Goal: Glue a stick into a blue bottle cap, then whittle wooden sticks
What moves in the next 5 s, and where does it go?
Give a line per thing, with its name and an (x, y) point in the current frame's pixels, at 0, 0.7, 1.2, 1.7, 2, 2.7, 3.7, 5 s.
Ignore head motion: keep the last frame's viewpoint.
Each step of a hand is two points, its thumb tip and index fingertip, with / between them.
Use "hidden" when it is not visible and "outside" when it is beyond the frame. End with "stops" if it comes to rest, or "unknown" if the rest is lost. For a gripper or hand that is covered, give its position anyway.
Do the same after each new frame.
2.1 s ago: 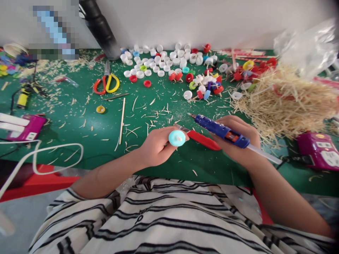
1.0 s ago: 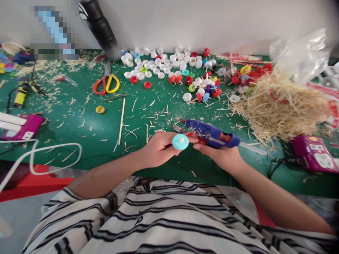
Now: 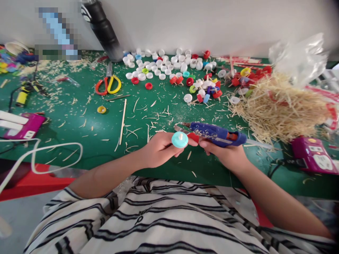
turquoise bottle cap with wooden stick: (180, 140) (189, 146) (189, 146) (191, 144) (191, 142) stops
left hand: (186, 144)/(195, 149) (196, 156)/(178, 163) (194, 154)/(181, 162) (193, 157)/(187, 148) (192, 152)/(188, 138) (190, 153)/(191, 138) (188, 152)/(191, 137) (188, 150)/(191, 135)
right hand: (197, 143)/(202, 144) (189, 156)/(197, 141) (191, 155)/(199, 144) (192, 152)/(198, 141) (191, 150)/(200, 142) (192, 148)/(197, 140) (193, 148)/(200, 141) (196, 145)/(205, 141)

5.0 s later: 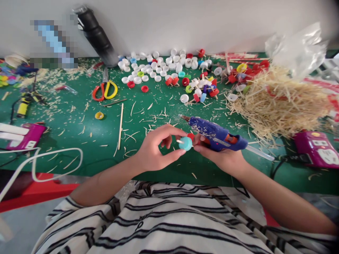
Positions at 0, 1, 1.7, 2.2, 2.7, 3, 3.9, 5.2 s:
turquoise bottle cap with wooden stick: (185, 144) (182, 140) (180, 138) (174, 140) (176, 145) stops
blue hot glue gun: (216, 134) (226, 136) (231, 134) (225, 146) (221, 150) stops
left hand: (185, 152)/(187, 137) (181, 149)/(183, 133) (179, 146)/(181, 134) (170, 147)/(175, 134) (174, 151)/(179, 139) (174, 151)/(179, 140) (173, 152)/(179, 139) (168, 151)/(177, 137)
right hand: (193, 146)/(202, 142) (202, 145)/(198, 141) (210, 144)/(205, 142) (205, 157)/(209, 156) (201, 160)/(205, 157) (201, 161)/(207, 159) (201, 162)/(208, 161) (202, 162)/(209, 162)

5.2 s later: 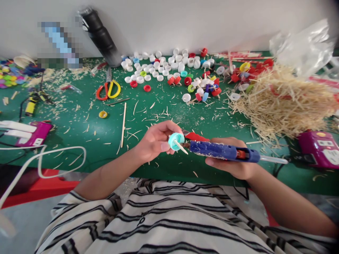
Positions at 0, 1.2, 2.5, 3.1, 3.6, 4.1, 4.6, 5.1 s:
turquoise bottle cap with wooden stick: (176, 141) (175, 139) (180, 151) (180, 153) (179, 153) (178, 150) (178, 144) (183, 146)
blue hot glue gun: (221, 150) (233, 148) (224, 152) (225, 152) (226, 153) (225, 155) (232, 162) (228, 142)
left hand: (170, 149)/(179, 136) (170, 147)/(176, 133) (182, 141)/(178, 157) (181, 145)/(178, 159) (180, 145)/(179, 157) (178, 145)/(180, 155) (175, 144)/(182, 146) (182, 155)/(182, 140)
right hand: (203, 161)/(211, 160) (210, 159)/(217, 159) (209, 162)/(216, 160) (210, 161)/(220, 161) (211, 161)/(221, 162) (211, 163)/(220, 163) (219, 169)/(215, 169) (200, 154)/(211, 152)

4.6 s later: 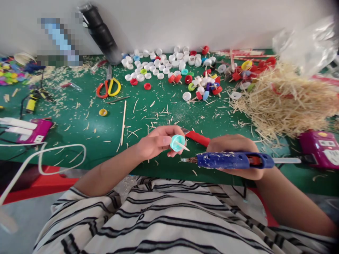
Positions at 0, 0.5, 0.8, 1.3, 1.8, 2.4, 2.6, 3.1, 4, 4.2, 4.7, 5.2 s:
turquoise bottle cap with wooden stick: (177, 143) (182, 144) (186, 145) (188, 146) (189, 146) (191, 146) (191, 145) (193, 146) (189, 147) stops
blue hot glue gun: (231, 160) (228, 141) (225, 141) (225, 137) (222, 136) (224, 135) (225, 135) (223, 135) (220, 136) (222, 134) (222, 135) (232, 134)
left hand: (175, 142)/(181, 144) (182, 153)/(182, 138) (184, 156)/(185, 140) (186, 156)/(188, 140) (187, 158)/(188, 141) (190, 156)/(195, 139) (191, 157)/(196, 138) (193, 159)/(198, 138) (192, 160)/(192, 141) (192, 160)/(192, 140) (192, 159)/(190, 141) (194, 161)/(187, 144)
right hand: (219, 168)/(215, 167) (200, 152)/(211, 150) (195, 151)/(206, 149) (196, 148)/(206, 147) (195, 147)/(205, 148) (196, 148)/(207, 148) (197, 148)/(206, 148) (197, 150)/(206, 149) (198, 153)/(206, 150) (199, 151)/(207, 148) (198, 152)/(206, 149) (205, 150)/(211, 147)

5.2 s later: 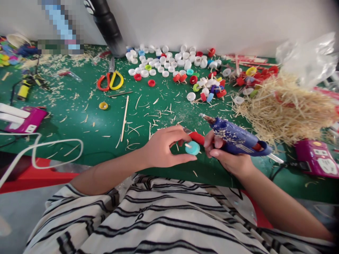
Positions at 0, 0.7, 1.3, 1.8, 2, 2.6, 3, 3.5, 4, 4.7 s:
turquoise bottle cap with wooden stick: (192, 147) (192, 144) (189, 137) (187, 136) (189, 143) (189, 139) stops
blue hot glue gun: (238, 138) (224, 143) (239, 151) (237, 145) (238, 142) (235, 153) (226, 161) (236, 152) (234, 151) (233, 153)
left hand: (198, 162)/(191, 145) (195, 153)/(191, 139) (195, 148)/(189, 134) (192, 148)/(189, 133) (193, 156)/(193, 138) (193, 149)/(192, 134) (190, 146)/(190, 134) (194, 150)/(189, 136) stops
right hand: (210, 152)/(215, 149) (195, 151)/(208, 148) (210, 156)/(215, 156) (212, 148)/(215, 148) (212, 145)/(216, 146) (212, 157)/(216, 157) (213, 163)/(211, 158) (214, 154)/(216, 153) stops

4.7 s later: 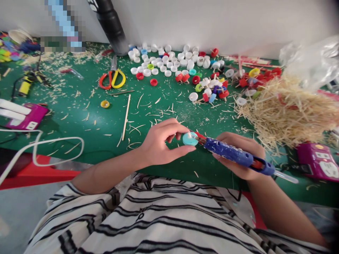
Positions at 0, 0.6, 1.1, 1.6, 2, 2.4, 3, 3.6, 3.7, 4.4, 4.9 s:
turquoise bottle cap with wooden stick: (190, 139) (188, 139) (187, 137) (186, 137) (189, 141) (191, 146) (190, 145) (193, 147) stops
blue hot glue gun: (236, 155) (240, 158) (240, 158) (240, 159) (246, 157) (243, 157) (245, 157) (241, 155) (234, 155) (229, 154) (252, 131)
left hand: (197, 151)/(192, 136) (196, 151)/(190, 137) (193, 148)/(190, 135) (192, 149)/(191, 135) (193, 152)/(194, 139) (191, 156)/(198, 143) (190, 155)/(197, 145) (194, 155)/(197, 148) (195, 157)/(193, 151) (196, 157)/(194, 151) (195, 157)/(197, 146)
right hand: (216, 156)/(218, 156) (220, 158)/(220, 160) (220, 161)/(219, 158) (222, 160)/(222, 159) (221, 158)/(224, 158) (220, 159)/(221, 160) (221, 159)/(222, 160) (214, 155)/(217, 153) (210, 156)/(210, 151) (210, 156)/(207, 151) (223, 137)/(221, 138)

